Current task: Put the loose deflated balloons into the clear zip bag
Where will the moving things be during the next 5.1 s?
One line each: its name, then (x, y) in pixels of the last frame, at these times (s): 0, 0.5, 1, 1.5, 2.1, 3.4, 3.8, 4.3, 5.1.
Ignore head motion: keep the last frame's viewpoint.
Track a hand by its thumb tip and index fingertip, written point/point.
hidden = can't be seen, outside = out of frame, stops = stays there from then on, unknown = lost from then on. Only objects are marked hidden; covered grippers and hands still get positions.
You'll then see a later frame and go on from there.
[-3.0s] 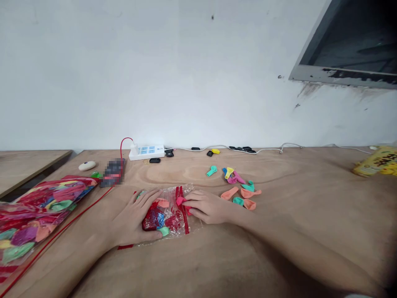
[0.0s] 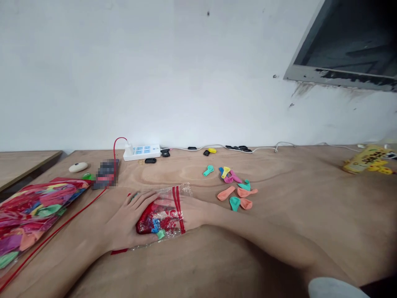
orange deflated balloon: (245, 192) (245, 192) (244, 193) (228, 193) (220, 193) (217, 187) (205, 186) (175, 198) (159, 203)
orange deflated balloon: (225, 194) (225, 194) (225, 194) (225, 194) (221, 196) (218, 188) (200, 192) (171, 200) (157, 205)
right hand: (167, 226)/(155, 216) (235, 184)/(227, 185) (243, 191)/(240, 193) (229, 191)/(224, 191) (233, 203)/(224, 206) (223, 197)/(215, 194) (220, 206)/(208, 189) (179, 215)/(166, 213) (181, 219)/(168, 211)

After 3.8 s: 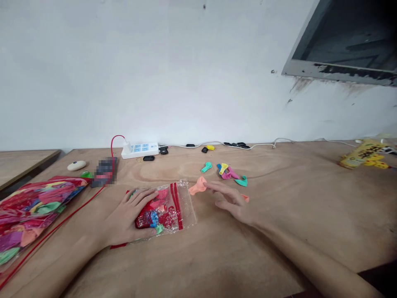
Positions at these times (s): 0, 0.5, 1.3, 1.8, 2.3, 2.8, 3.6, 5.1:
orange deflated balloon: (201, 182) (172, 195) (157, 199) (164, 194) stops
orange deflated balloon: (196, 188) (168, 197) (154, 202) (157, 200) stops
pink deflated balloon: (226, 174) hidden hidden (226, 174) (222, 179) (212, 194) stops
pink deflated balloon: (233, 174) (233, 174) (233, 174) (233, 174) (233, 174) (233, 174) (231, 174) (217, 191)
right hand: (216, 202)/(204, 185) (177, 211)/(164, 209) (178, 214)/(165, 208) (236, 179)/(226, 177) (227, 181)/(220, 181) (222, 186)/(215, 184) (231, 176)/(230, 177) (223, 193)/(214, 194)

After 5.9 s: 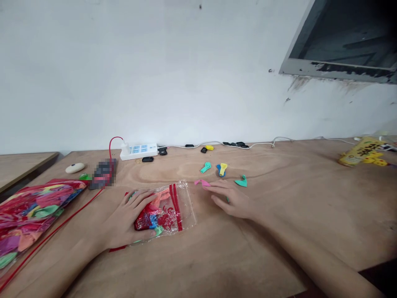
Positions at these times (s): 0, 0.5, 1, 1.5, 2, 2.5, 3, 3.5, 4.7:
pink deflated balloon: (202, 183) (167, 194) (154, 201) stops
pink deflated balloon: (206, 184) (171, 194) hidden hidden hidden hidden hidden hidden hidden
right hand: (214, 198)/(202, 188) (178, 214)/(166, 207) (154, 212)/(140, 216) (192, 208)/(178, 204) (236, 180)/(239, 184) (239, 186)/(240, 188) (239, 185)/(240, 185) (236, 182)/(241, 184) (235, 180)/(241, 184)

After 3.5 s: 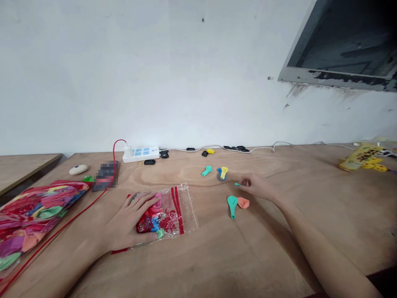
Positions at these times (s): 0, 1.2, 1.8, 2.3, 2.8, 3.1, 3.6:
mint green deflated balloon: (238, 184) (239, 185) (233, 197) (231, 200) (195, 192) (181, 199) hidden
mint green deflated balloon: (232, 203) (232, 203) (232, 203) (232, 206) (190, 194) (178, 203) hidden
right hand: (237, 185)/(242, 188) (235, 183)/(242, 187) (234, 196)/(233, 200) (232, 204)/(235, 209) (205, 203)/(194, 197) (189, 207)/(182, 207) (157, 222)/(147, 225)

